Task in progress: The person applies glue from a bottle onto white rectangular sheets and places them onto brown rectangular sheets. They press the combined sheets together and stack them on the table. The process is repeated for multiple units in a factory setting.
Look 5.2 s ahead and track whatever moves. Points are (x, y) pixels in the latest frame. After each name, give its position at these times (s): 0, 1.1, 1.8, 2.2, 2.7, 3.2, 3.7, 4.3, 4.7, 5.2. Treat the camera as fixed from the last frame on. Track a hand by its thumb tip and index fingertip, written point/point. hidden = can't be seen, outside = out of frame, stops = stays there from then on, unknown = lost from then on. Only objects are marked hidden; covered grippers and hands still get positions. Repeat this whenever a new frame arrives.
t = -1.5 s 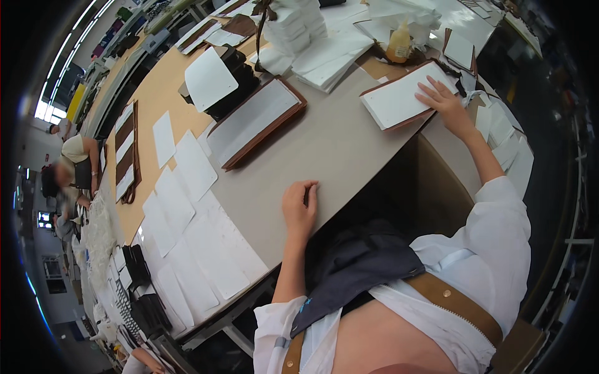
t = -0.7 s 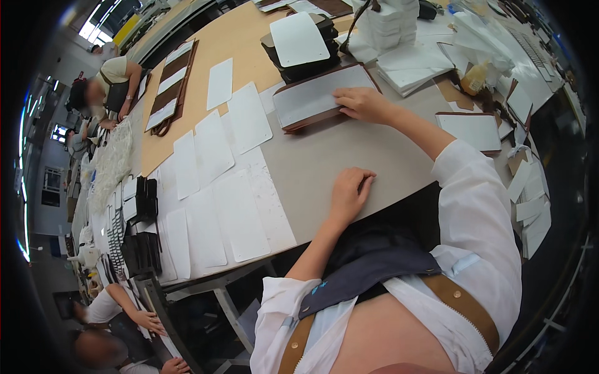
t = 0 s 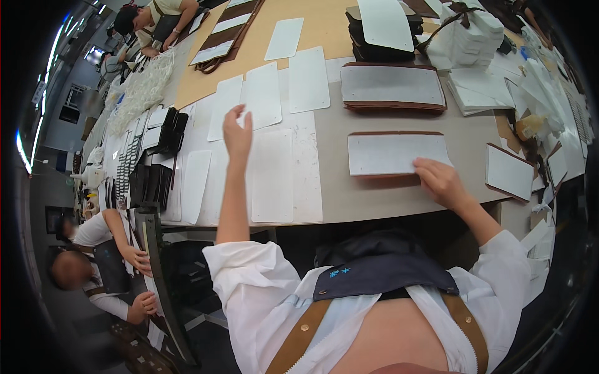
brown leather panel with gray lining: (397, 154) (400, 169) stops
white rectangular sheet: (225, 103) (399, 79) (399, 153) (400, 170) (399, 172) (399, 171) (404, 172) (415, 182) (409, 172) (402, 169)
left hand: (251, 114)/(244, 108) (319, 100)/(314, 92) (331, 143)/(347, 145) (355, 178)/(348, 159) (354, 180)/(353, 166) (354, 180)/(353, 165) (357, 182)/(358, 167) (367, 190)/(361, 163) (358, 177)/(352, 157) (352, 177)/(348, 161)
right hand: (425, 177)/(421, 169) (365, 131)/(336, 148) (441, 151)/(440, 143) (443, 171)/(443, 164) (443, 171)/(443, 169) (444, 172)/(444, 170) (448, 172)/(447, 170) (460, 186)/(458, 182) (453, 179)/(451, 173) (444, 174)/(444, 162)

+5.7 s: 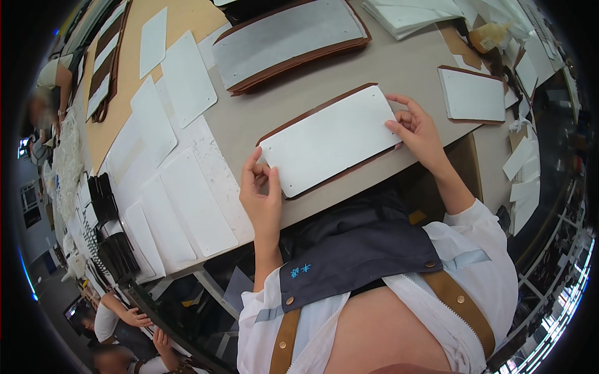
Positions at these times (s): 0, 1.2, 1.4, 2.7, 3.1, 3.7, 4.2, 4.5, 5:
brown leather panel with gray lining: (328, 139) (328, 139) (328, 139) (328, 139) (328, 139) (328, 139) (330, 133) (327, 134) (338, 130)
white rectangular sheet: (329, 140) (331, 140) (330, 139) (329, 142) (327, 141) (329, 141) (331, 133) (328, 135) (339, 131)
left hand: (274, 170)/(261, 151) (274, 172)/(273, 155) (273, 172)/(272, 156) (279, 170)/(276, 156) (278, 170)/(276, 156) (284, 170)/(276, 149) (324, 157)/(306, 122) (320, 160)/(294, 125) (289, 116)/(281, 112)
right hand: (388, 123)/(385, 100) (385, 126)/(380, 103) (383, 126)/(379, 103) (386, 124)/(381, 101) (385, 124)/(379, 100) (390, 121)/(383, 99) (334, 147)/(330, 105) (359, 122)/(362, 85) (381, 96)/(383, 78)

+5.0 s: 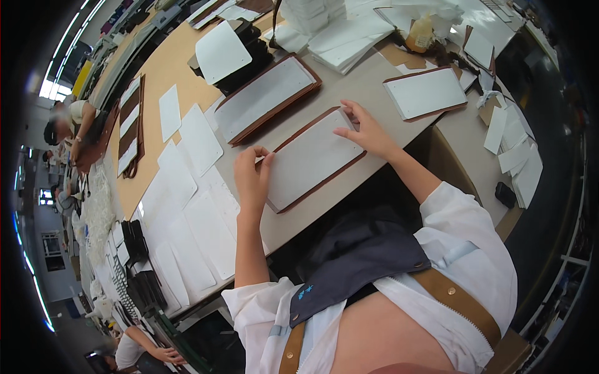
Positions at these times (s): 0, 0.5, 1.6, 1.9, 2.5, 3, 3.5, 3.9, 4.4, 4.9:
brown leather panel with gray lining: (312, 159) (428, 92) (421, 95) stops
white rectangular sheet: (312, 159) (428, 92) (421, 95) stops
brown leather panel with gray lining: (266, 97) (266, 97) (261, 95) (262, 99) (298, 165) stops
white rectangular sheet: (177, 175) (177, 175) (177, 175) (177, 175) (177, 175) (173, 168) (174, 168) (173, 166) (162, 159) (145, 186)
left hand: (274, 156)/(268, 155) (264, 123)/(254, 112) (259, 128)/(252, 118) (248, 132)/(248, 122) (201, 195)/(183, 181) (194, 192)/(184, 171) (195, 192)/(189, 171) (194, 193)/(186, 168) (174, 184)/(165, 165) (130, 189)/(127, 189)
right hand: (341, 124)/(341, 110) (452, 72)/(455, 65) (300, 99)/(297, 96) (302, 98)/(297, 96) (350, 167)/(344, 164) (349, 167)/(344, 163) (350, 167)/(344, 162) (351, 166)/(346, 161) (351, 165)/(346, 161) (336, 151)/(328, 139)

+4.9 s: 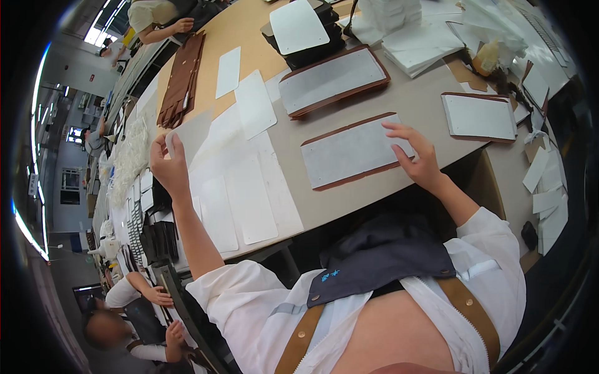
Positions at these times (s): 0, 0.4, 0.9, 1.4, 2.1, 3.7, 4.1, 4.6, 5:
white rectangular sheet: (190, 137) (315, 139) (356, 151) stops
left hand: (174, 137)/(171, 137) (256, 128)/(260, 125) (314, 171)/(298, 153) (311, 174)/(309, 161) (313, 176)/(310, 161) stops
right hand: (394, 148)/(390, 134) (369, 130)/(363, 115) (394, 140)/(394, 127) (394, 143)/(392, 127) (395, 141)/(394, 125) (393, 143)/(391, 126) (392, 142)/(391, 126) (399, 141)/(396, 122) (398, 141)/(393, 124)

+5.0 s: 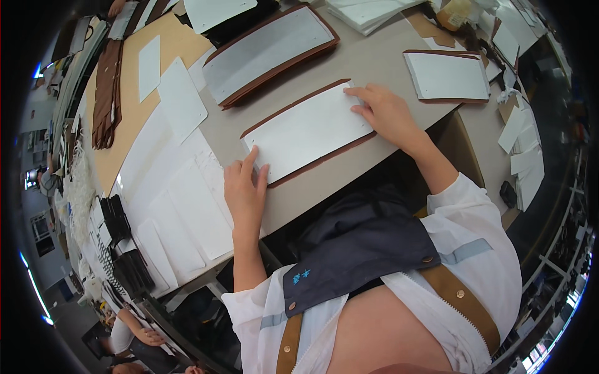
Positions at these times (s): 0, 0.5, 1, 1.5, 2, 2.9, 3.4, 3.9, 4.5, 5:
brown leather panel with gray lining: (308, 132) (308, 126) (308, 126) (308, 126) (375, 87) (446, 75) stops
white rectangular sheet: (308, 133) (308, 126) (308, 126) (308, 126) (375, 87) (446, 75) stops
brown leather panel with gray lining: (269, 54) (269, 54) (269, 54) (269, 54) (269, 54) (269, 54) (269, 54) (268, 48) (270, 46) (299, 126)
left hand: (265, 169)/(256, 148) (298, 149)/(277, 121) (299, 172)/(257, 149) (279, 197)/(256, 177) (283, 194)/(257, 179) (195, 129)/(180, 115) (266, 81)/(252, 58) (259, 81)/(257, 63) (240, 81)/(247, 64) (238, 141)/(231, 122)
right hand: (357, 110)/(348, 91) (305, 145)/(296, 109) (376, 95)/(367, 70) (372, 87)/(363, 82) (437, 75)/(432, 68) (433, 75)/(440, 57) (344, 86)/(339, 68) (340, 101)/(335, 89) (350, 86)/(346, 72) (355, 83)/(347, 72)

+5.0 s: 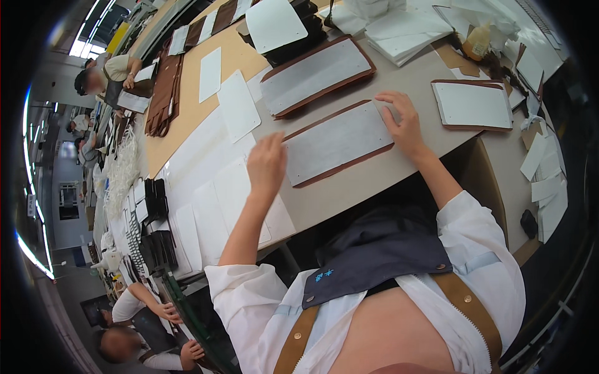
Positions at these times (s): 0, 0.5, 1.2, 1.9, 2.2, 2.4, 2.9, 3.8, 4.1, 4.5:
white rectangular sheet: (239, 106) (237, 101) (228, 92) (239, 136) (202, 135) (106, 163) (208, 138) (333, 145) stops
white rectangular sheet: (211, 75) (211, 75) (211, 75) (279, 163) (262, 155) (237, 115) (241, 137) stops
left hand: (283, 150)/(280, 133) (234, 133)/(240, 114) (214, 120)/(210, 119) (207, 153)/(205, 151) (162, 172)/(162, 171) (95, 241)/(90, 236) (160, 199)/(156, 188) (291, 173)/(286, 158) stops
right hand: (386, 108)/(380, 99) (384, 107)/(379, 97) (383, 105)/(379, 97) (322, 147)/(323, 114) (267, 145)/(267, 132) (241, 119)/(249, 112) (299, 87)/(277, 90) (378, 125)/(379, 114) (378, 129)/(377, 110) (379, 132)/(374, 115)

